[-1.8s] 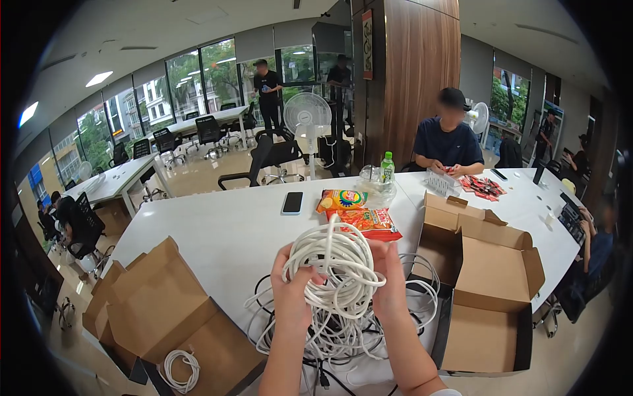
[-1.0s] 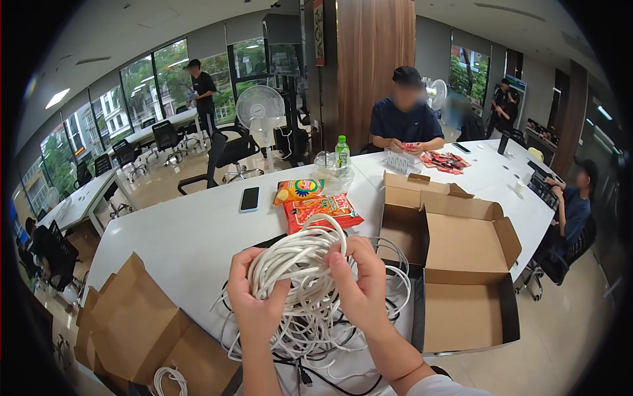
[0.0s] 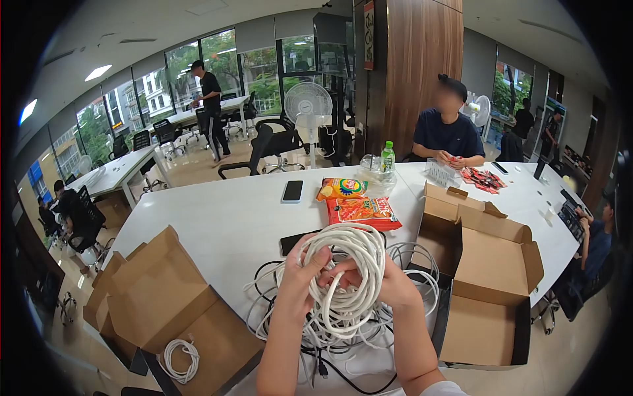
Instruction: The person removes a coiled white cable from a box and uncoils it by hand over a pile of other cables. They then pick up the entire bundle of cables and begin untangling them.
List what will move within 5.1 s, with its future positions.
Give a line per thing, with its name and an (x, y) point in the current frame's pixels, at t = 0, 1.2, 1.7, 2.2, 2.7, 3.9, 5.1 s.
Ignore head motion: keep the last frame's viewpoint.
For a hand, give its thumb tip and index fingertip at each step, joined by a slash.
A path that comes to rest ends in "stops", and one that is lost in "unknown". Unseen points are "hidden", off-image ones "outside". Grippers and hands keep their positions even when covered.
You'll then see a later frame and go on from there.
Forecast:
long white cable: (346, 269) (314, 236) (320, 248) (320, 261) (355, 273) (339, 250) (309, 245)
left hand: (324, 246)/(322, 237) (289, 234)/(282, 229) (302, 236)/(314, 229) (300, 252)/(320, 245) (335, 251)/(331, 241) (326, 260)/(305, 240) (289, 249)/(283, 226)
right hand: (347, 275)/(336, 264) (413, 242)/(399, 256) (391, 229)/(399, 250) (389, 244)/(381, 264) (373, 249)/(355, 241) (341, 281)/(346, 261) (396, 245)/(403, 230)

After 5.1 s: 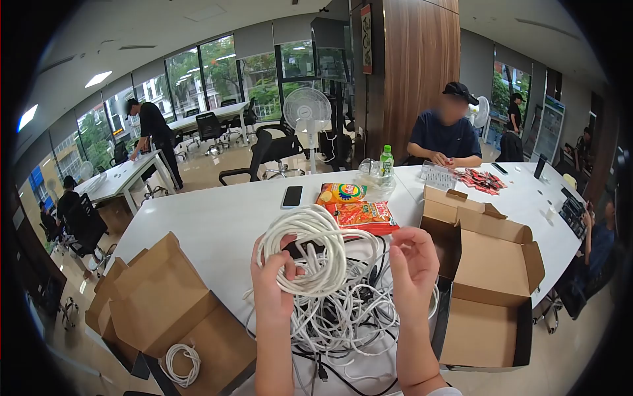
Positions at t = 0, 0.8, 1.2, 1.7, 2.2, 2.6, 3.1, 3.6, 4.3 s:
long white cable: (305, 250) (323, 258) (308, 251) (309, 254) (304, 247) (295, 247) (281, 242) (243, 243) (329, 283)
left hand: (285, 255)/(279, 232) (308, 245)/(295, 232) (289, 242)/(275, 231) (282, 264)/(257, 243) (271, 245)/(254, 234) (258, 244)/(238, 233) (242, 242)/(231, 235) (215, 250)/(212, 240) (298, 268)/(282, 232)
right hand: (390, 250)/(397, 235) (463, 250)/(440, 259) (441, 238)/(429, 266) (370, 290)/(347, 280) (378, 280)/(357, 273) (377, 304)/(363, 306) (390, 362)/(386, 363) (414, 235)/(407, 221) (386, 249)/(380, 227)

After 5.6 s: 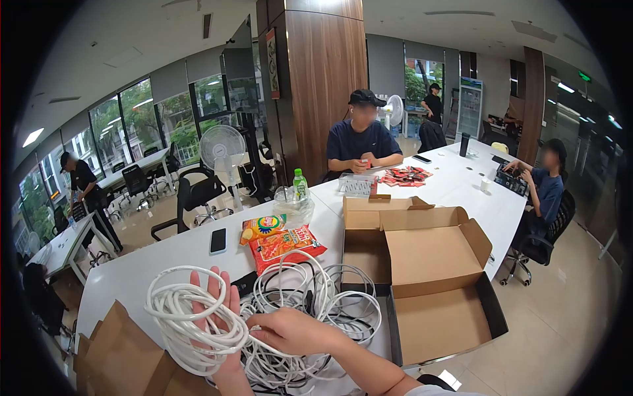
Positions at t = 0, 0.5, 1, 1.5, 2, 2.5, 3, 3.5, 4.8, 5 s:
long white cable: (196, 322) (224, 312) (179, 319) (245, 327) (157, 317) (201, 333) (235, 317) (181, 297) (242, 307) (247, 313)
left hand: (194, 303)/(194, 274) (189, 305)/(205, 277) (181, 305)/(180, 277) (215, 292)/(226, 276) (164, 308)/(163, 285) (191, 314)/(201, 281) (209, 294)/(231, 278) (183, 300)/(191, 281) (233, 313)/(212, 275) (261, 350)/(216, 277)
right hand: (253, 336)/(247, 327) (302, 263)/(297, 252) (257, 351)/(248, 324) (289, 276)/(277, 274) (292, 299)/(286, 289) (265, 336)/(255, 289) (275, 302)/(248, 300) (312, 282)/(317, 267) (259, 330)/(250, 291) (268, 321)/(259, 295)

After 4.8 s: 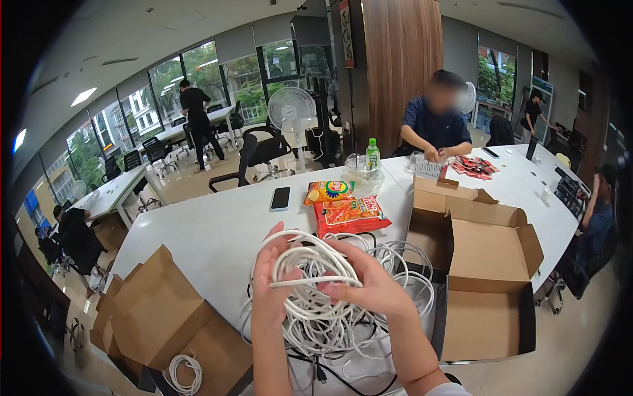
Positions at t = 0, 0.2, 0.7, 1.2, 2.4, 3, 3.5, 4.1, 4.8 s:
long white cable: (312, 267) (317, 275) (339, 240) (405, 257) (323, 282) (301, 279) (330, 253) (332, 269) (327, 276)
left hand: (303, 272)/(284, 229) (322, 315)/(290, 232) (261, 289)/(299, 299) (185, 264)/(205, 251) (307, 292)/(325, 254) (286, 308)/(275, 286) (205, 295)/(184, 285) (169, 287)/(163, 281) (237, 265)/(238, 246)
right hand: (327, 294)/(322, 251) (337, 286)/(332, 257) (382, 289)/(374, 201) (452, 237)/(431, 224) (383, 266)/(383, 254) (363, 246)/(354, 260) (430, 218)/(426, 213) (471, 224)/(465, 211) (457, 230)/(452, 223)

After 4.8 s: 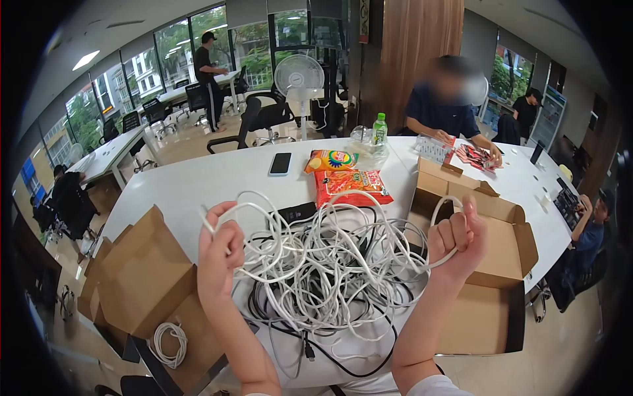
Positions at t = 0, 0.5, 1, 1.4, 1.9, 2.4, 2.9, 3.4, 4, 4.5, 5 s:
long white cable: (321, 247) (314, 242) (303, 243) (309, 263) (307, 256) stops
short white cable: (169, 344) (169, 344) (169, 344) (169, 344) (169, 344) (169, 344) (171, 345) (364, 351) (313, 241) (332, 238) (329, 243)
left hand: (232, 226)/(235, 206) (199, 233)/(173, 201) (178, 277)/(165, 229) (320, 374)/(314, 315) (220, 362)/(233, 358) (186, 367)/(170, 355) (168, 342)/(165, 341) (275, 351)/(274, 346) (270, 254)/(265, 238) (308, 261)/(309, 260) (333, 265)/(324, 263)
right hand: (471, 212)/(468, 204) (503, 245)/(504, 229) (481, 211)/(489, 194) (432, 207)/(439, 190) (356, 251)/(355, 223) (359, 260)/(350, 227) (371, 258)/(366, 226) (425, 324)/(395, 293) (384, 271)/(369, 247) (339, 277)/(340, 250) (336, 271)/(333, 248)

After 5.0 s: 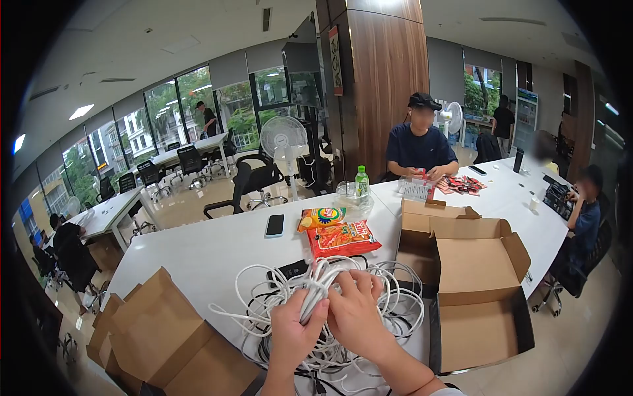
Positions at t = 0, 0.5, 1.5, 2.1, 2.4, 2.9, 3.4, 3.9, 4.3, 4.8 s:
short white cable: (318, 284) (328, 289) (274, 285) (338, 291) (344, 290) (353, 264) (380, 251) (384, 249) (394, 264) (336, 305)
left hand: (325, 301)/(318, 300) (337, 307)/(329, 298) (265, 320)/(256, 300) (337, 323)/(318, 307) (346, 317)/(325, 301) (288, 304)/(279, 287) (328, 296)/(335, 282) (304, 295)/(306, 296) (363, 344)/(364, 344) (270, 282)/(272, 276)
right hand: (330, 307)/(324, 289) (347, 292)/(349, 281) (320, 321)/(313, 306) (336, 316)/(321, 294) (346, 321)/(327, 285) (382, 269)/(369, 253) (404, 245)/(396, 236) (418, 237)/(411, 231) (433, 234)/(422, 226) (377, 298)/(362, 297)

